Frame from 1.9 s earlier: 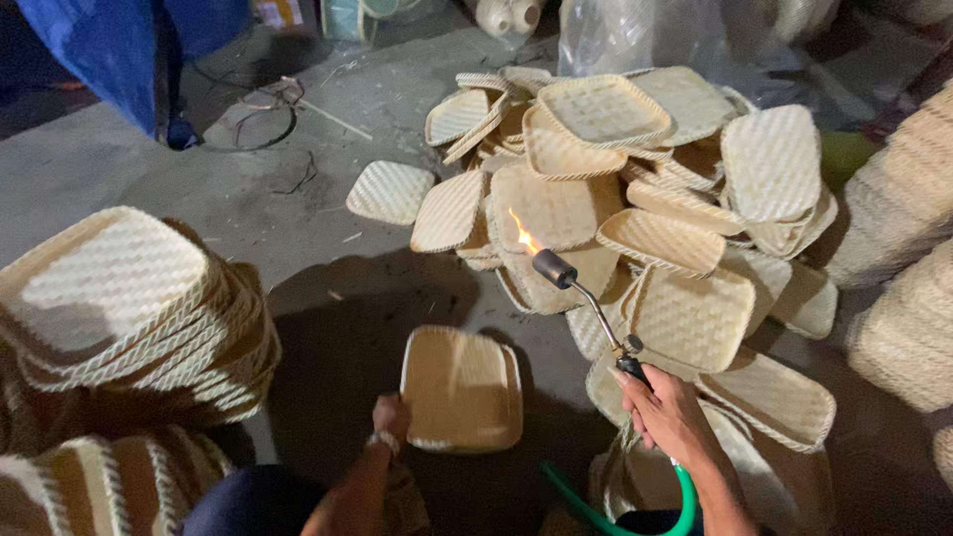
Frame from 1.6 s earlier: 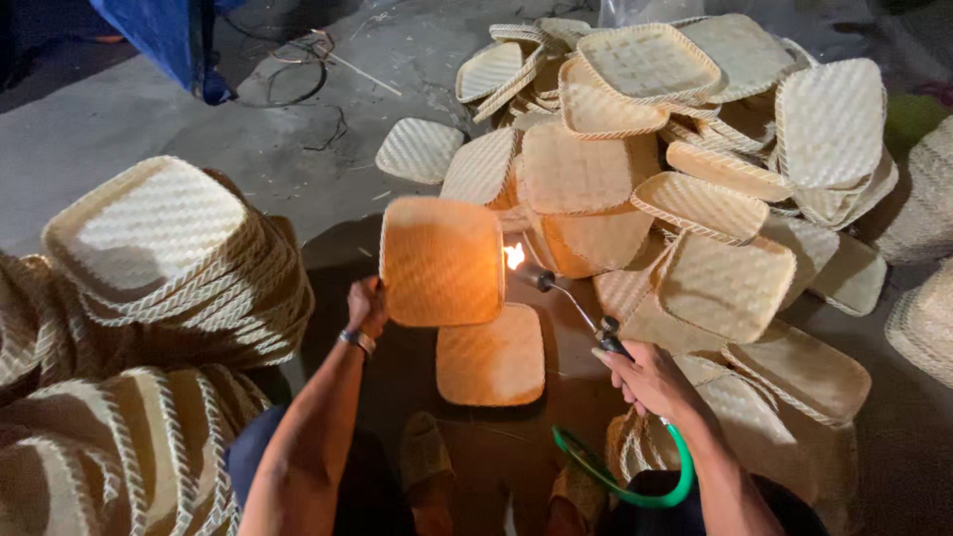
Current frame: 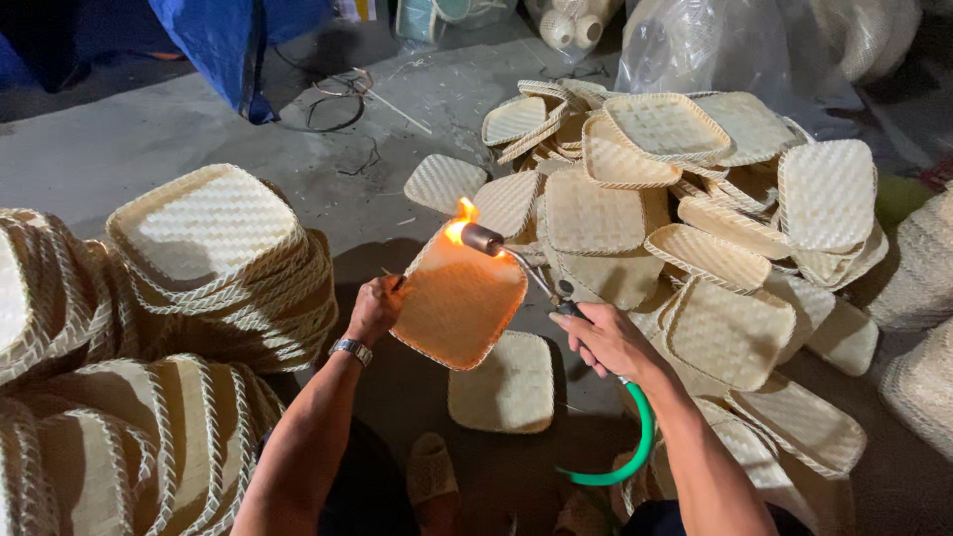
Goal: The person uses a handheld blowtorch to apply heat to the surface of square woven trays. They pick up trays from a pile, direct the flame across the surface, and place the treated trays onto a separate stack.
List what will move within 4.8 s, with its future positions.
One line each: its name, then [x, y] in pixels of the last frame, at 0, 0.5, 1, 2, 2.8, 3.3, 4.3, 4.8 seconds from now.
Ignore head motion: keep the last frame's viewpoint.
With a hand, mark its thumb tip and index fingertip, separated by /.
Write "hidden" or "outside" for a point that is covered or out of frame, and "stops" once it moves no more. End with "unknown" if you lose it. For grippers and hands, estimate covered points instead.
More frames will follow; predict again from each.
blowtorch with green hose: [555, 298] [565, 302] [575, 349] [577, 288] [633, 257] [623, 268] [557, 349] [579, 325]
square woven tray: [459, 296] [458, 269] [435, 234] [452, 242] [533, 309] [531, 346] [404, 209] [420, 230]
left hand: [402, 286]/[395, 292] [398, 282]/[396, 283] [387, 265]/[391, 258] [417, 296]/[417, 290] [469, 348]/[457, 334] [442, 312]/[447, 311] [354, 267]/[350, 265] [359, 263]/[359, 259]
right hand: [561, 321]/[577, 344] [568, 328]/[583, 345] [584, 372]/[604, 391] [574, 322]/[575, 339] [595, 300]/[612, 310] [606, 311]/[615, 321] [568, 381]/[579, 391] [585, 352]/[601, 380]

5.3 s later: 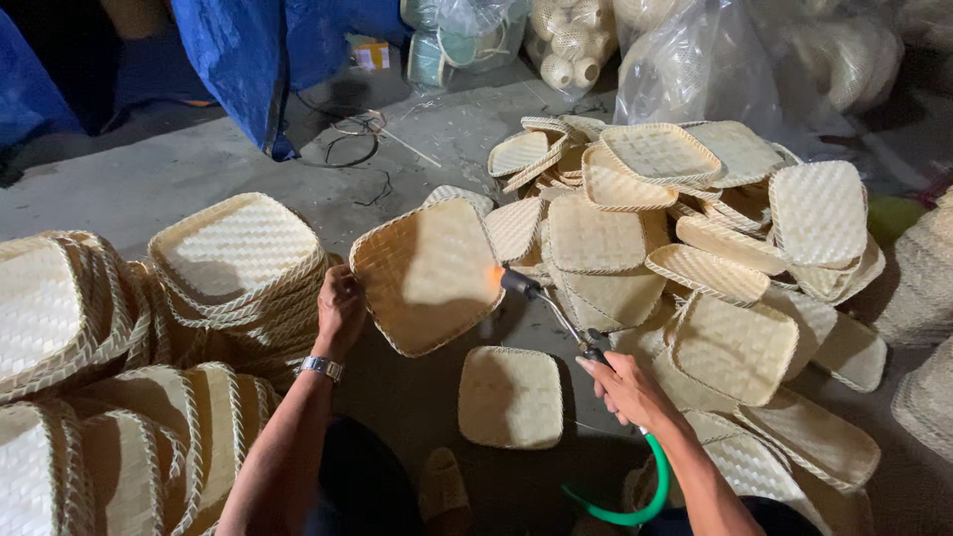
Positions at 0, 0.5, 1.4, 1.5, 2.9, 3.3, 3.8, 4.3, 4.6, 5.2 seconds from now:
blowtorch with green hose: [578, 338] [558, 325] [579, 363] [573, 362] [541, 344] [610, 336] [605, 343] [570, 377] [586, 301] [516, 336]
square woven tray: [427, 275] [438, 302] [438, 297] [434, 302] [463, 288] [445, 258] [429, 242] [423, 245] [436, 262] [397, 261]
left hand: [357, 283]/[352, 269] [374, 279]/[374, 275] [406, 272]/[415, 262] [411, 276]/[416, 266] [389, 285]/[405, 281] [360, 272]/[378, 265] [343, 273]/[356, 258] [353, 270]/[370, 260] [375, 278]/[389, 270] [378, 279]/[393, 266]
right hand: [583, 361]/[602, 389] [571, 351]/[584, 375] [598, 391]/[613, 421] [591, 390]/[608, 420] [564, 368]/[572, 387] [626, 364]/[637, 394] [621, 370]/[633, 394] [592, 395]/[610, 423] [596, 326]/[609, 355] [541, 360]/[567, 382]

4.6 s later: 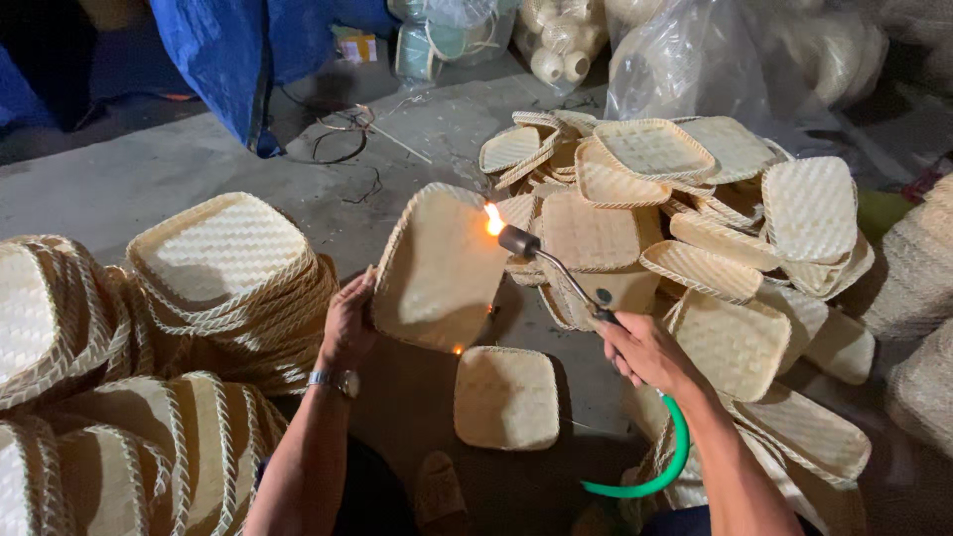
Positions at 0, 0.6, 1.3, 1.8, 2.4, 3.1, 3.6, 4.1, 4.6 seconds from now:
blowtorch with green hose: [587, 299] [516, 337] [555, 326] [645, 309] [657, 320] [712, 356] [695, 351] [695, 350] [678, 344]
square woven tray: [441, 270] [417, 264] [416, 275] [258, 188] [208, 259] [226, 261] stops
square woven tray: [506, 398] [506, 398] [506, 398] [506, 398] [506, 398] [499, 406] [529, 397] [520, 387] [490, 301]
left hand: [368, 277]/[383, 269] [372, 278]/[387, 264] [384, 284]/[390, 269] [282, 265]/[296, 244] [274, 308]/[249, 269] [476, 435]/[460, 426] [499, 427]/[496, 439] [506, 411]/[505, 417] [475, 340]/[474, 340]
right hand: [598, 325]/[610, 354] [543, 362]/[568, 383] [571, 353]/[588, 375] [659, 342]/[655, 343] [667, 353]/[669, 369] [713, 388]/[703, 394] [701, 390]/[693, 395] [695, 384]/[691, 399] [679, 378]/[680, 396]

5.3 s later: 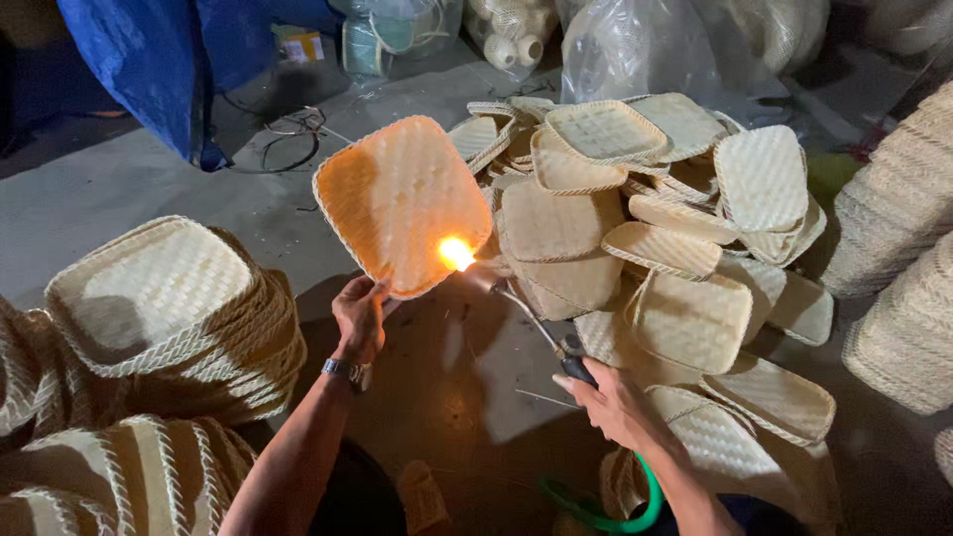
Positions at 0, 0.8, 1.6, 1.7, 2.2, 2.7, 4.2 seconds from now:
blowtorch with green hose: [557, 347] [580, 314] [590, 294] [589, 292] [534, 277] [567, 329] [606, 285]
square woven tray: [402, 205] [420, 236] [439, 259] [440, 260] [452, 272] [433, 253] [514, 332]
left hand: [384, 280]/[385, 280] [378, 289]/[379, 286] [383, 301]/[378, 294] [384, 301]/[379, 295] [394, 302]/[390, 300] [387, 300]/[388, 297] [441, 327]/[447, 322]
right hand: [565, 379]/[576, 390] [580, 346]/[593, 364] [593, 324]/[605, 343] [593, 322]/[605, 341] [539, 311]/[556, 327] [574, 362]/[585, 377] [587, 327]/[601, 331]

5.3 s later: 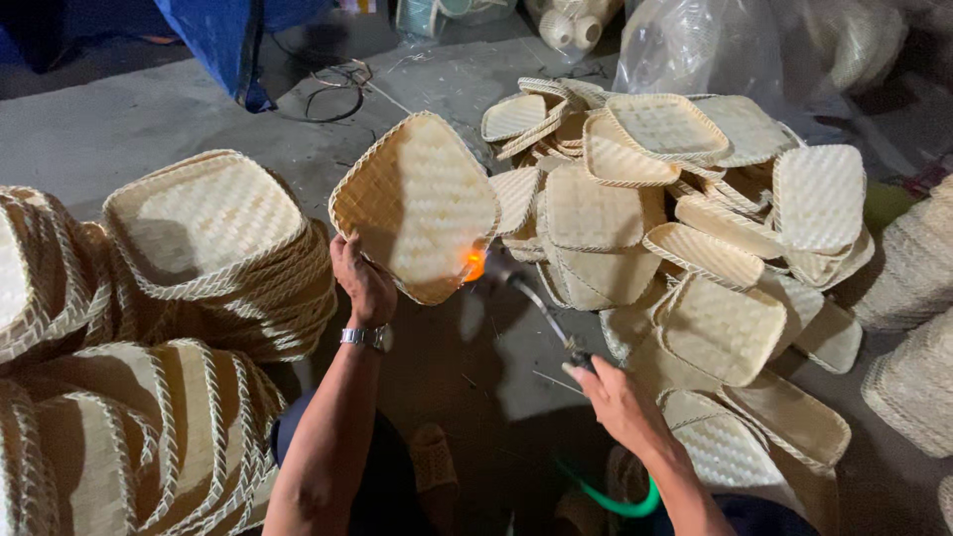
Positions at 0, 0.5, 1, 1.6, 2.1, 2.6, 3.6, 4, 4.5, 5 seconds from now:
blowtorch with green hose: [566, 341] [586, 317] [600, 311] [568, 295] [643, 319] [662, 342] [594, 334] [559, 350] [604, 289] [667, 303]
square woven tray: [415, 207] [428, 221] [444, 235] [470, 270] [480, 373] [492, 387] [500, 282] [490, 257] [488, 256] [494, 244]
left hand: [355, 239]/[353, 228] [360, 239]/[362, 229] [373, 238]/[379, 231] [407, 250]/[408, 232] [470, 357]/[468, 319] [457, 375]/[464, 371] [446, 283]/[455, 283] [434, 271]/[447, 270] [423, 265]/[435, 262] [416, 260]/[429, 257]
right hand: [580, 375]/[583, 380] [598, 348]/[606, 365] [607, 339]/[621, 368] [581, 323]/[592, 349] [647, 350]/[647, 372] [667, 370]/[658, 384] [607, 363]/[612, 392] [579, 378]/[589, 405] [622, 316]/[627, 344] [684, 332]/[692, 367]

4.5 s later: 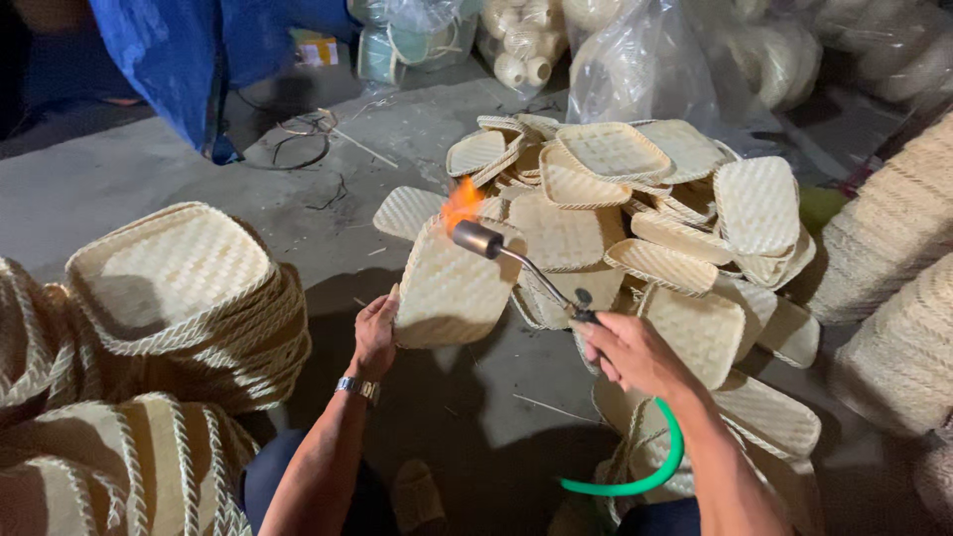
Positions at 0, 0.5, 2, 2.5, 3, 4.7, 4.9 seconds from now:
blowtorch with green hose: [564, 304] [626, 312] [549, 317] [525, 372] [560, 368] [667, 327] [688, 329]
square woven tray: [457, 283] [462, 270] [455, 265] [401, 239] [410, 239] [163, 272] [149, 280]
left hand: [393, 297]/[406, 293] [386, 293]/[399, 288] [393, 296]/[407, 290] [356, 291]/[371, 277] [356, 283]/[367, 262] [184, 325]/[187, 309] [262, 315]/[277, 293]
right hand: [583, 329]/[592, 355] [644, 338]/[656, 372] [562, 350]/[568, 366] [550, 400]/[567, 424] [583, 395]/[599, 423] [683, 365]/[683, 382] [700, 364]/[694, 385]

